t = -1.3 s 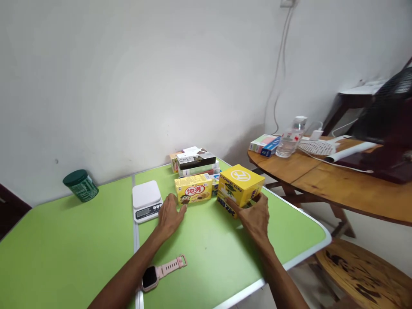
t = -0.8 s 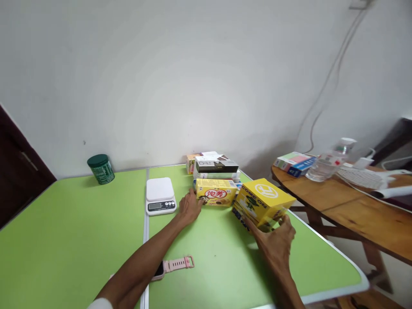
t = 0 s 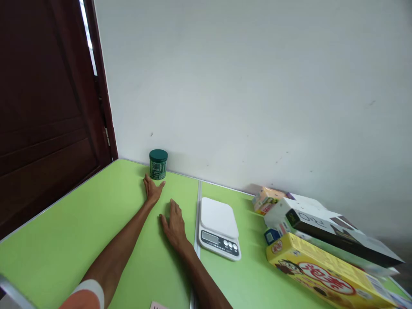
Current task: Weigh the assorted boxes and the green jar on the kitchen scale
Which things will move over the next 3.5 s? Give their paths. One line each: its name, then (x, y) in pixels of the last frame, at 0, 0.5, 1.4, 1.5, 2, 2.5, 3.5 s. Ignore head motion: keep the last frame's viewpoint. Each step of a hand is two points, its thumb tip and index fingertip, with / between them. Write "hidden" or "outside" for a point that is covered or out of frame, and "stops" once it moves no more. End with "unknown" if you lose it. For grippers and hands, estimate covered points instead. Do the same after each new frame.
green jar with lid: (158, 164) (159, 162) (208, 197) (218, 200) (220, 203) (220, 203) (322, 293)
left hand: (163, 182)/(148, 172) (166, 172)/(153, 163) (217, 220)/(201, 195) (226, 223)/(211, 198) (220, 218)/(204, 192) (195, 212)/(181, 197) outside/(308, 268)
right hand: (162, 216)/(169, 200) (162, 192)/(168, 181) (211, 224)/(219, 204) (221, 227)/(229, 207) (228, 232)/(245, 217) (240, 250)/(249, 237) outside

